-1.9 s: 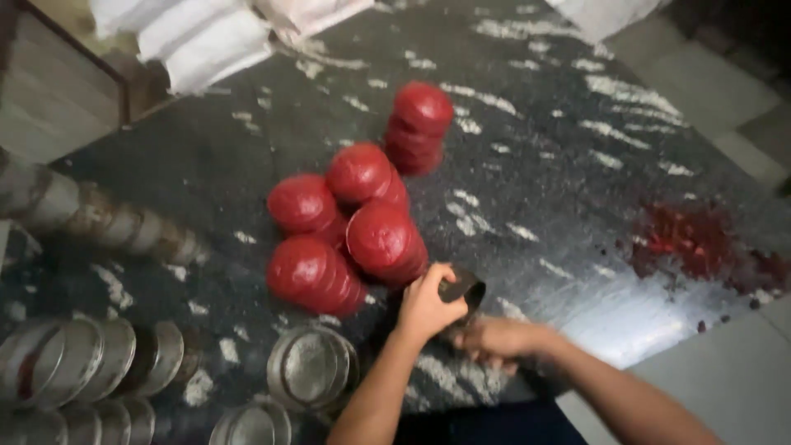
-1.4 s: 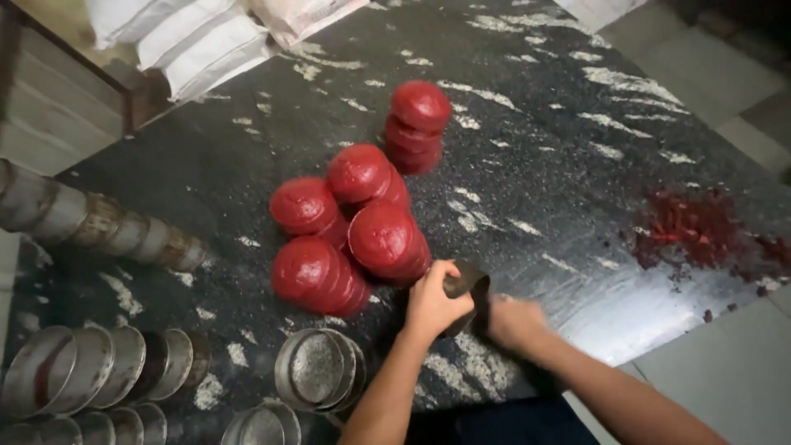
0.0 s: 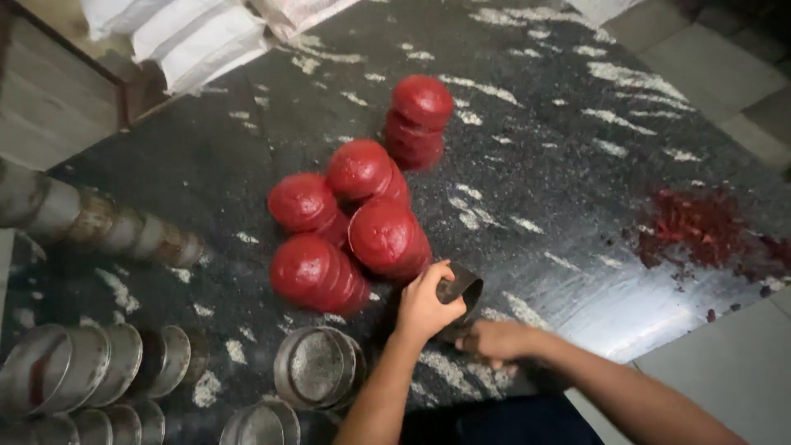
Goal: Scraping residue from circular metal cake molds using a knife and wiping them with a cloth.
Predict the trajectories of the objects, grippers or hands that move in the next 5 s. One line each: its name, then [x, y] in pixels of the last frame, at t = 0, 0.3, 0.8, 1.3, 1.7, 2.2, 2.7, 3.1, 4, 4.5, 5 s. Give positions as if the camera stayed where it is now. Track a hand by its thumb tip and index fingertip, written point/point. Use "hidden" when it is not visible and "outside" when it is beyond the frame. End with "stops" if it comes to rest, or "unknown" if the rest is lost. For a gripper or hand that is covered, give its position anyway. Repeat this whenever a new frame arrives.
dark round metal cake mold: [457, 297] [460, 292] [451, 277] [488, 265] [475, 260] [476, 278] [509, 296] [498, 298] [491, 332] [488, 332] [495, 325]
knife with dark handle: [460, 342] [468, 340] [523, 369] [508, 349] [514, 337] [555, 311] [529, 309] [512, 326] [497, 373] [494, 370] [509, 349]
left hand: [458, 292]/[446, 272] [460, 292]/[450, 270] [451, 272]/[433, 257] [494, 291]/[478, 257] [482, 277]/[459, 241] [487, 313]/[487, 280] [490, 311]/[475, 278] [483, 311]/[473, 279] [488, 322]/[479, 294] [490, 326]/[483, 289] [492, 322]/[477, 283]
right hand: [472, 339]/[480, 347] [471, 334]/[476, 349] [527, 381]/[497, 340] [511, 361]/[496, 323] [515, 344]/[506, 313] [539, 317]/[538, 319] [515, 317]/[515, 296] [507, 341]/[496, 298] [498, 369]/[482, 322] [494, 375]/[476, 323] [504, 359]/[489, 316]

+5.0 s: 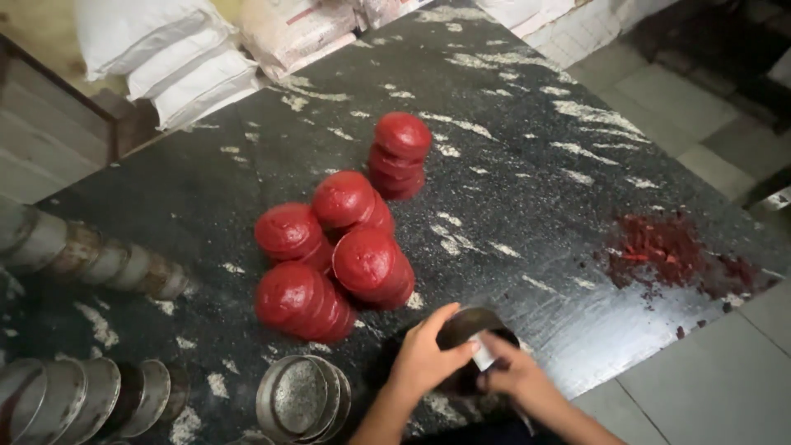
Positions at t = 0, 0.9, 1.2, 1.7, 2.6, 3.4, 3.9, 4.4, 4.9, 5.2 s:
dark round metal cake mold: [476, 346] [477, 333] [480, 338] [475, 332] [447, 298] [468, 348] [463, 331] [474, 328] [468, 351] [472, 336]
knife with dark handle: [494, 371] [516, 360] [494, 365] [494, 357] [496, 385] [471, 384] [497, 352] [497, 353] [470, 385] [471, 387]
left hand: [473, 342]/[457, 305] [465, 342]/[456, 316] [473, 342]/[460, 299] [468, 339]/[454, 297] [449, 301]/[433, 274] [462, 342]/[451, 309] [462, 350]/[446, 306] [468, 353]/[454, 314] stops
right hand: [489, 381]/[473, 338] [498, 354]/[489, 324] [485, 379]/[477, 333] [486, 366]/[477, 324] [492, 394]/[499, 379] [481, 376]/[458, 358] [487, 346]/[474, 327] [489, 339]/[476, 318] [473, 365]/[461, 346] [476, 351]/[465, 338]

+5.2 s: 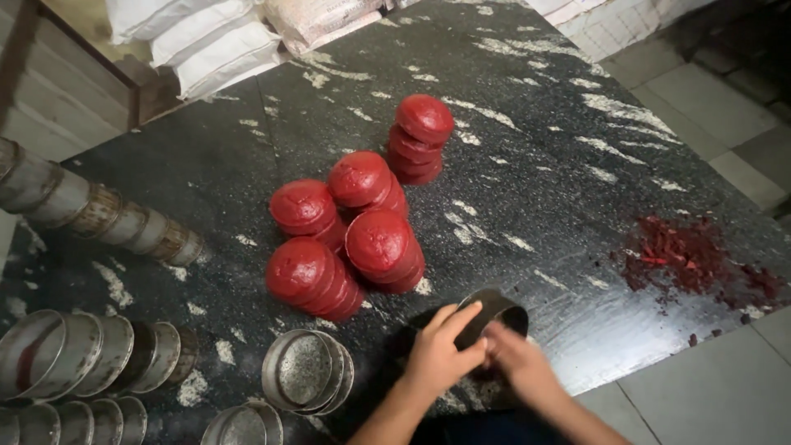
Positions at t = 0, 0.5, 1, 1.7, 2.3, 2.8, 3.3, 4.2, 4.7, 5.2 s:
dark round metal cake mold: [491, 326] [481, 339] [483, 320] [480, 317] [458, 302] [466, 281] [485, 286] [448, 253] [421, 310] [438, 314]
knife with dark handle: [483, 377] [483, 379] [508, 346] [490, 350] [536, 357] [512, 369] [492, 356] [526, 339] [545, 309] [483, 333]
left hand: [481, 341]/[472, 302] [484, 344]/[478, 298] [476, 343]/[468, 297] [483, 321]/[478, 289] [462, 338]/[462, 297] [468, 315]/[447, 270] [476, 319]/[469, 270] [446, 291]/[424, 249] [393, 278]/[424, 260] [395, 262]/[422, 249]
right hand: [490, 343]/[479, 328] [482, 359]/[475, 351] [497, 336]/[487, 330] [491, 363]/[466, 333] [533, 359]/[531, 328] [514, 363]/[517, 348] [492, 346]/[484, 329] [528, 349]/[509, 308] [540, 329]/[536, 315] [489, 350]/[506, 350]

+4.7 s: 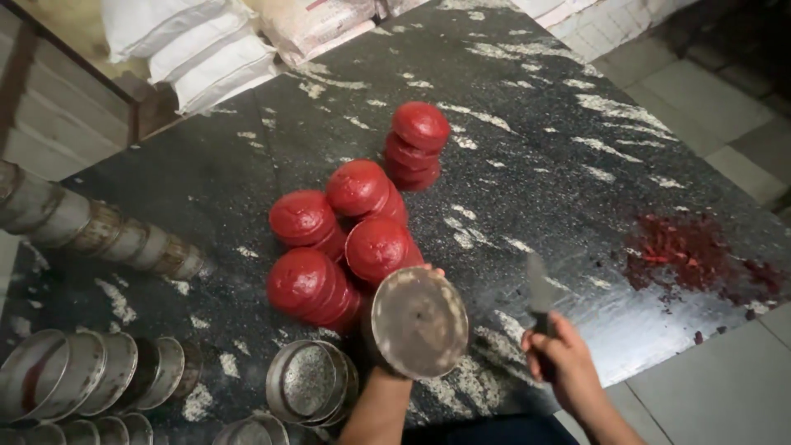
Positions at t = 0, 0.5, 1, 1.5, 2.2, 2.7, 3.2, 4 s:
dark round metal cake mold: [417, 321] [432, 326] [410, 288] [422, 320] [440, 342] [417, 323] [418, 320] [417, 330]
knife with dark handle: [541, 314] [481, 342] [553, 317] [490, 344] [510, 317] [538, 313] [527, 330] [478, 369]
left hand: [387, 291]/[418, 270] [387, 276]/[414, 262] [402, 254]/[418, 257] [420, 275]/[437, 281] [400, 327]/[419, 330] [419, 286]/[437, 282] [421, 291]/[436, 285] [413, 261]/[432, 258]
right hand: [538, 335]/[533, 321] [487, 359]/[504, 357] [561, 324]/[538, 341] [492, 353]/[506, 354] [512, 317]/[524, 322] [551, 315]/[540, 346] [534, 338]/[533, 352] [481, 373]/[493, 373]

